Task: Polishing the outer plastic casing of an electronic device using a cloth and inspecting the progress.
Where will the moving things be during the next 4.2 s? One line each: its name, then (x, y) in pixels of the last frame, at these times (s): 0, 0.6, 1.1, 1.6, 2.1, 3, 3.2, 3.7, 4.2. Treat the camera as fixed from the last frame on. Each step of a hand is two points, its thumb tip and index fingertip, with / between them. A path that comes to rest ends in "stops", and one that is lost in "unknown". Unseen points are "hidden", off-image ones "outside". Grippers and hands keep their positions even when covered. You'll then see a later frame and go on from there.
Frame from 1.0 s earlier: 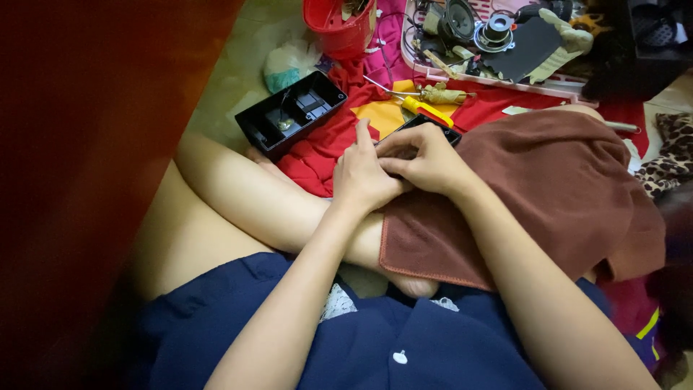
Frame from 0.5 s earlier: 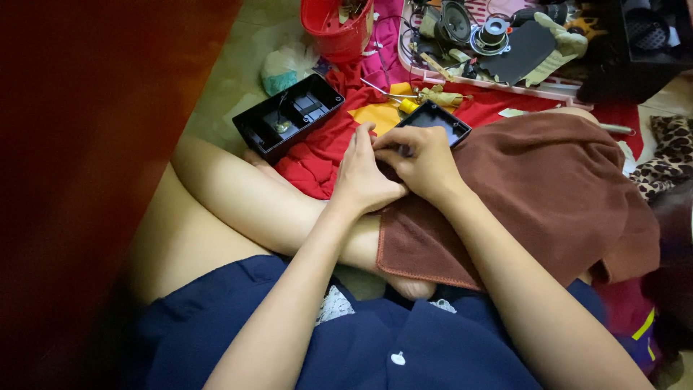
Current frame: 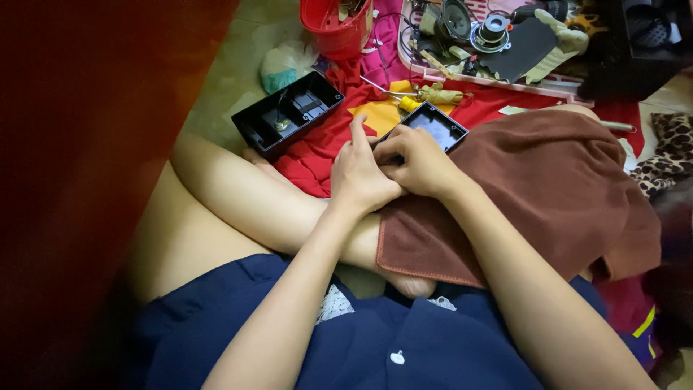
flat black plastic casing cover: (427, 133) (426, 131) (421, 135) (401, 115) (350, 84) (546, 156) (549, 168) (537, 165) (538, 167)
small dark sandpaper piece: hidden hidden hidden (442, 91) (371, 154) (432, 150) stops
brown cloth: (533, 195) (533, 195) (533, 195) (533, 195) (533, 195) (557, 215) (596, 226) (568, 247) (561, 214)
left hand: (394, 183)/(364, 120) (408, 184)/(367, 120) (398, 181)/(368, 120) (400, 138)/(382, 133) (353, 103)/(348, 111) (507, 146)/(560, 149) (515, 160)/(556, 166) (508, 161)/(541, 163) (511, 165)/(541, 169)
right hand: (381, 171)/(371, 165) (383, 162)/(373, 152) (388, 177)/(377, 171) (454, 88)/(455, 74) (376, 147)/(368, 136) (645, 187)/(644, 188) (677, 158)/(651, 167) (618, 169)/(612, 143) (628, 171)/(631, 169)

